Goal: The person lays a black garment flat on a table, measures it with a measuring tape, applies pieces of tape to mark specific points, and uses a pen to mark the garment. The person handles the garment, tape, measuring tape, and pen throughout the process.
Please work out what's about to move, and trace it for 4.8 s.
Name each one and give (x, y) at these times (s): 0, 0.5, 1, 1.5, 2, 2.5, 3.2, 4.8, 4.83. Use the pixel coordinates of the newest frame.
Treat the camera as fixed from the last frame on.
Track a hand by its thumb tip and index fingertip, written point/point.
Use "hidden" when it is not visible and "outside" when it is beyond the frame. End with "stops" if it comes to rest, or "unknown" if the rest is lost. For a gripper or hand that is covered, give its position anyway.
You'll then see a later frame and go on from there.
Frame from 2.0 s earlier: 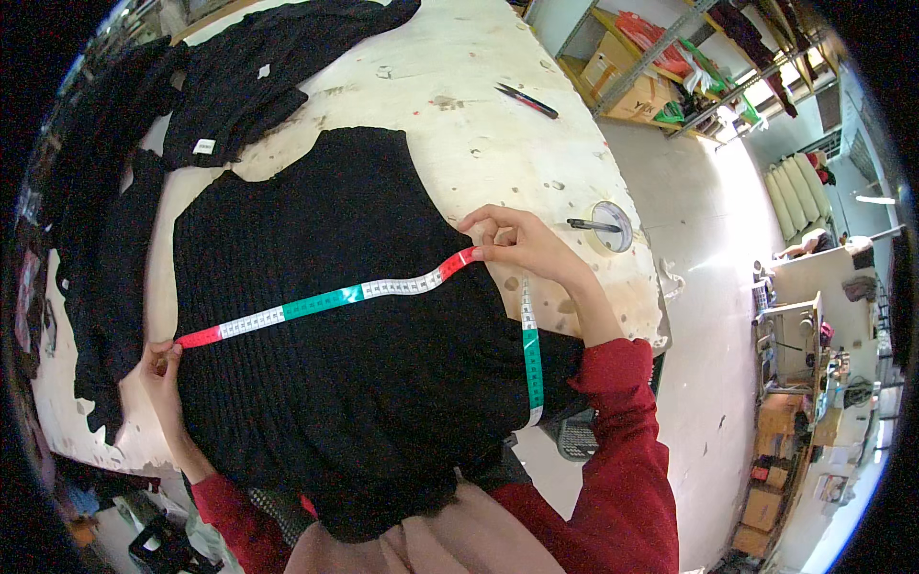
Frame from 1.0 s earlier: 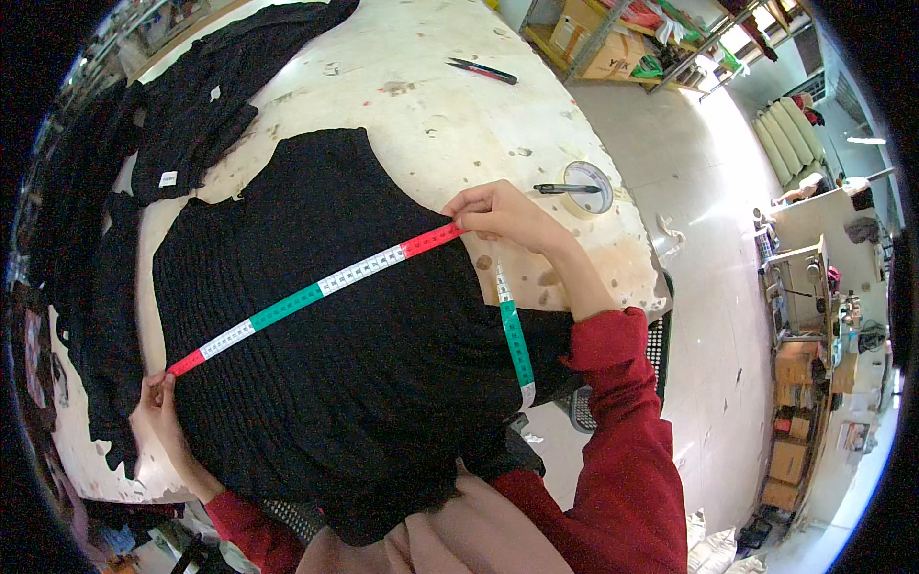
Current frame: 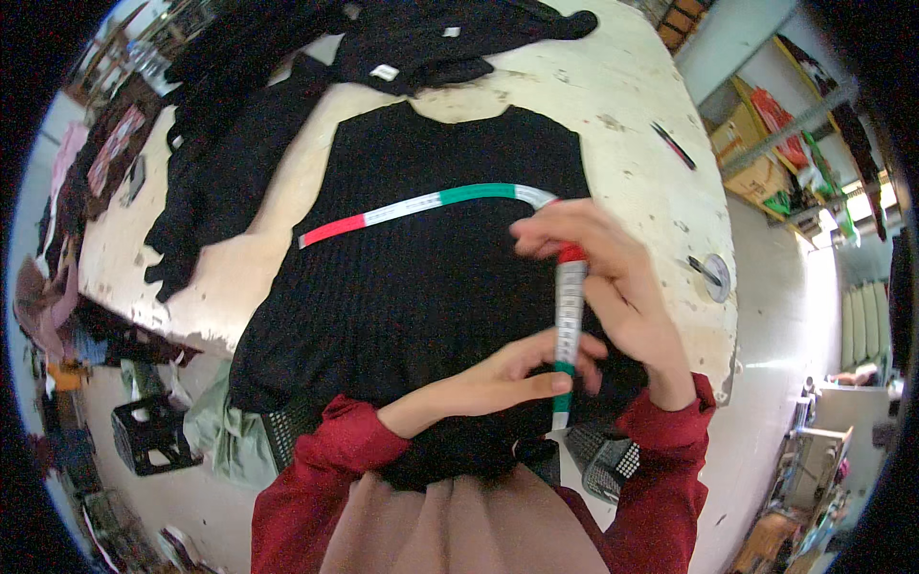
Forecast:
black pleated sleeveless garment: (431, 287) (431, 287) (431, 287) (453, 279) (432, 226) (417, 235) (433, 222) (470, 198) (470, 198)
multicolored measuring tape: (538, 208) (390, 298) (546, 219) (706, 70) (591, 124) (637, 144) stops
roll of masking tape: (715, 277) (715, 277) (715, 277) (715, 277) (715, 277) (715, 277) (715, 277) (642, 321) (608, 316)
left hand: (571, 391)/(592, 352) (281, 200)/(308, 188) (527, 359)/(542, 334) (498, 263)/(513, 216) (474, 162)/(482, 145) (317, 371)/(309, 330) (280, 349)/(289, 335) (492, 344)/(511, 318) (507, 352)/(524, 328)
right hand: (586, 274)/(531, 237) (449, 433)/(446, 402) (525, 330)/(509, 280) (708, 35)/(711, 29) (590, 129)/(591, 123) (459, 323)/(452, 309) (491, 346)/(488, 333) (673, 319)/(659, 297) (651, 311)/(632, 288)

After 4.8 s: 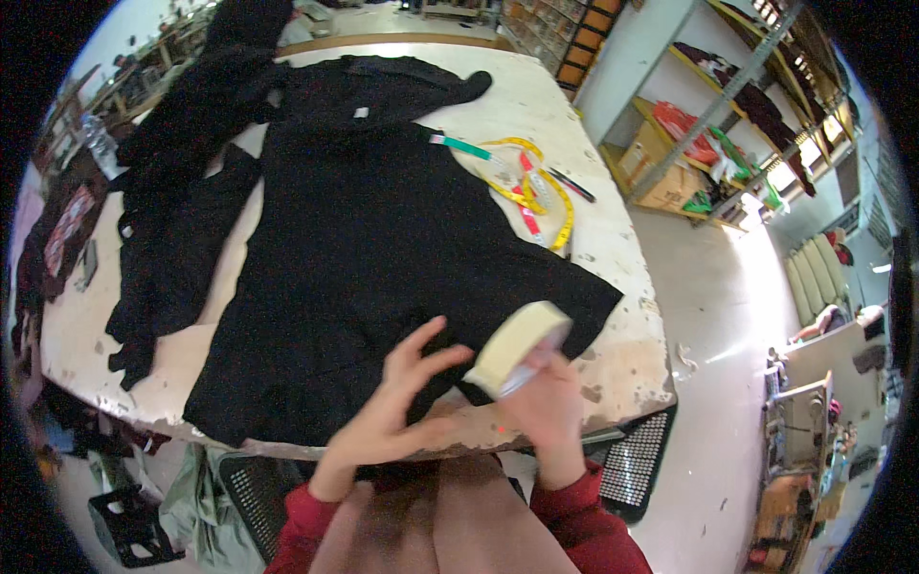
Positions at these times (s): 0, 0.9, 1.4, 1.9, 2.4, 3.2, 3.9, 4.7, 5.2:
black pleated sleeveless garment: (373, 273) (373, 273) (373, 273) (373, 273) (388, 341) (411, 318) (421, 305) (397, 317) (402, 320)
roll of masking tape: (520, 349) (386, 322) (429, 399) (607, 263) (607, 267) (614, 268) stops
small piece of masking tape: hidden hidden hidden (630, 238) (615, 224) (513, 282) (457, 353) (476, 346) (484, 334)
left hand: (432, 398)/(443, 375) (392, 351)/(377, 309) (452, 442)/(456, 449) (387, 411)/(391, 372) (424, 484)/(417, 448) (375, 376)/(378, 357) (441, 360)/(442, 353) (399, 393)/(389, 381) (308, 402)/(305, 394)
right hand: (561, 335)/(539, 319) (407, 327)/(410, 315) (520, 295)/(527, 293) (601, 275)/(632, 249) (607, 270)/(626, 230) (492, 364)/(535, 289) (462, 360)/(469, 340) (503, 328)/(506, 335) (508, 317)/(512, 324)

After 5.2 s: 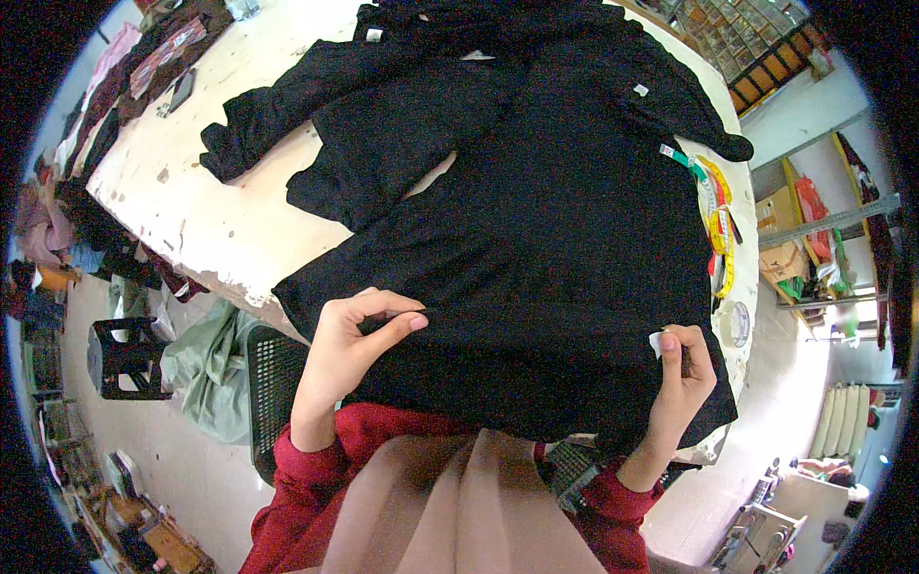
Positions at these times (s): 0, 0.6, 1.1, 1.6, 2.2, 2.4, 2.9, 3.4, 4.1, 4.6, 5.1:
black pleated sleeveless garment: (546, 273) (564, 255) (547, 266) (547, 266) (547, 266) (547, 266) (542, 286) (550, 267) (550, 274) (532, 266) (531, 263)
roll of masking tape: (734, 323) (733, 322) (646, 447) (545, 373) (588, 464) (682, 396) (701, 387) stops
small piece of masking tape: (659, 343) (619, 404) stops
small piece of masking tape: hidden hidden hidden hidden (770, 378) (751, 379) (709, 381) (442, 310) (455, 310) (529, 292) (578, 295)
left hand: (419, 321)/(418, 310) (432, 283)/(430, 275) (575, 466)/(596, 410) (546, 421)/(564, 381) (558, 541)/(566, 534) (554, 449)/(584, 386) (426, 299)/(419, 289) (427, 319)/(424, 305) (390, 324)/(383, 308) (316, 298)/(317, 284) (311, 299)/(304, 289)
right hand: (665, 329)/(661, 337) (735, 355)/(736, 338) (715, 429)/(682, 413) (566, 414)/(576, 412) (708, 400)/(716, 380) (720, 405)/(757, 391) (690, 365)/(698, 353) (444, 310)/(443, 294) (466, 309)/(474, 303) (544, 286)/(542, 282) (589, 290)/(593, 290)

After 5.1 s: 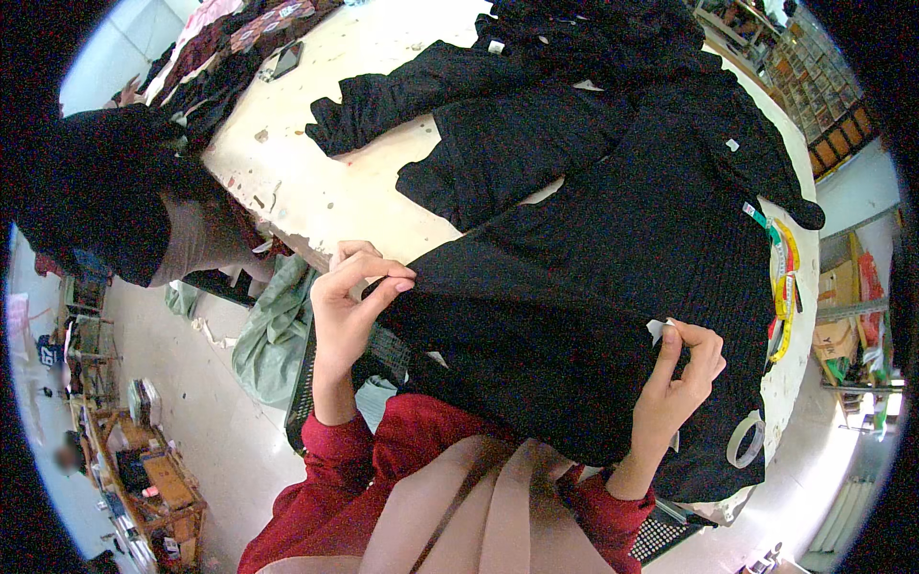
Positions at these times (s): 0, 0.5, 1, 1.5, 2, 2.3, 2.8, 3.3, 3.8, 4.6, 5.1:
black pleated sleeveless garment: (610, 294) (626, 300) (617, 291) (617, 291) (617, 291) (617, 291) (620, 303) (617, 304) (621, 290) (626, 285) (618, 287)
roll of masking tape: (745, 441) (721, 441) (696, 441) (592, 377) (586, 366) (577, 411) (343, 249) (352, 247) (349, 245) (403, 219) (351, 220)
small piece of masking tape: (656, 330) (506, 400) stops
small piece of masking tape: hidden hidden hidden hidden (618, 445) (652, 468) (504, 344) (447, 299) (442, 302) (591, 308) (554, 304)
left hand: (409, 284)/(405, 273) (425, 279)/(426, 273) (587, 400)/(609, 366) (576, 413)/(589, 396) (597, 421)/(633, 399) (600, 488)/(612, 484) (416, 305)/(440, 277) (425, 301)/(427, 286) (430, 311)/(427, 295) (444, 297)/(458, 277) (424, 267)/(431, 237)
right hand: (665, 328)/(669, 328) (741, 417)/(759, 400) (728, 451)/(726, 431) (603, 397)/(626, 371) (611, 466)/(623, 463) (692, 447)/(708, 461) (500, 360)/(512, 344) (438, 294)/(445, 289) (440, 302)/(446, 290) (603, 307)/(604, 297) (568, 308)/(571, 301)

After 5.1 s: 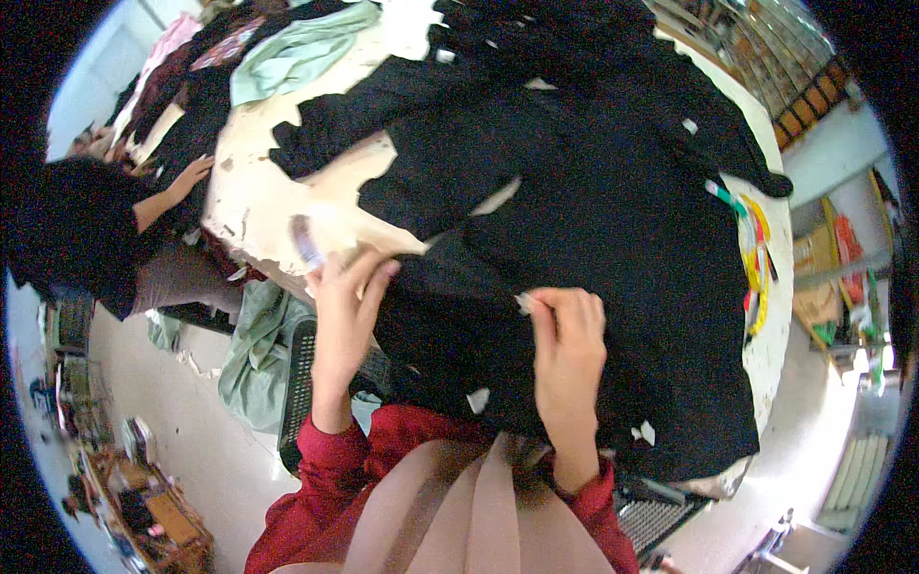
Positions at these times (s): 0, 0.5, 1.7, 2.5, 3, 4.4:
roll of masking tape: (319, 241) (334, 254) (495, 296) (597, 470) (323, 204) (431, 178)
small piece of masking tape: (523, 303) (438, 292) hidden (389, 319) stops
small piece of masking tape: hidden hidden hidden (759, 399) (730, 388) hidden
wide black fabric piece: (452, 158) (452, 158) (452, 158) (452, 158) (452, 158) (809, 508)
left hand: (392, 279)/(396, 250) (422, 297)/(424, 284) (469, 366)/(494, 331) (572, 512)/(570, 513) (350, 192)/(361, 179) (409, 155)/(413, 144)
right hand: (533, 304)/(536, 297) (471, 327)/(489, 310) (509, 357)/(522, 341) (756, 415)/(753, 418) (717, 407)/(741, 382) (767, 542)/(793, 566)

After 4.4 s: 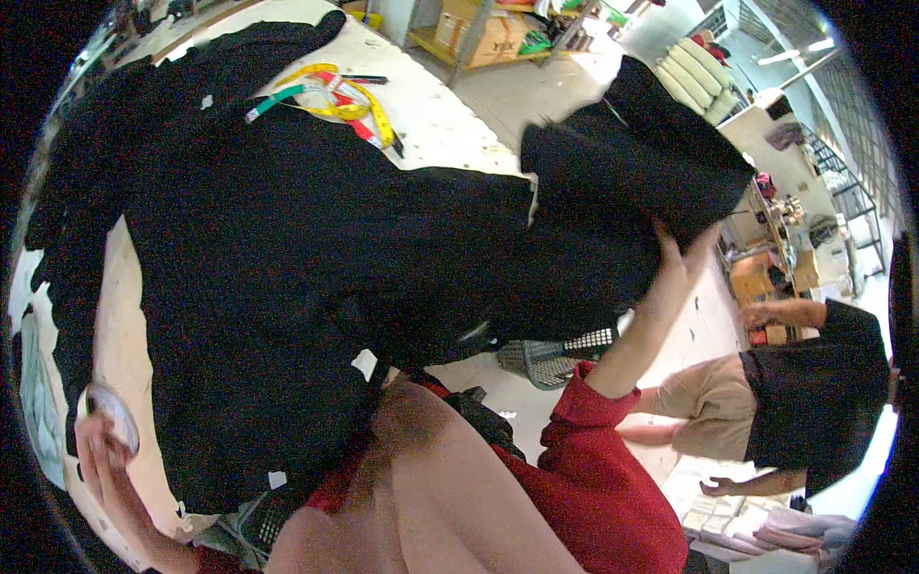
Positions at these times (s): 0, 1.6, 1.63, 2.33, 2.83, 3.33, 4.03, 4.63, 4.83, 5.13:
black pleated sleeveless garment: (280, 294) (280, 294) (280, 294) (280, 294) (280, 294) (280, 294) (234, 296) (212, 342) (193, 349) (186, 342)
roll of masking tape: (109, 420) (178, 549) (171, 547) (86, 406) (130, 461) (94, 458) (189, 546) (152, 539) (188, 570) (198, 463)
small piece of masking tape: hidden (297, 386) (291, 385) (276, 321) (276, 329) (269, 332) (258, 421) (254, 404) (233, 367) (212, 325)
narrow black fabric sleeve: (75, 294) (75, 294) (75, 294) (70, 392) (112, 468) (83, 465) stops
left hand: (89, 433)/(88, 419) (201, 520)/(154, 518) (196, 520)/(151, 513) (104, 403)/(79, 377) (144, 444)/(109, 432) (104, 435)/(92, 422) (181, 498)/(158, 503) (162, 502)/(135, 486) (199, 512)/(165, 490) (223, 413)/(216, 408)
right hand: (649, 226)/(715, 198) (343, 418)/(287, 392) (340, 422)/(285, 393) (307, 363)/(274, 318) (306, 359)/(277, 324) (298, 364)/(264, 328) (298, 446)/(253, 417) (303, 430)/(253, 404) (276, 415)/(246, 396) (256, 387)/(206, 322)

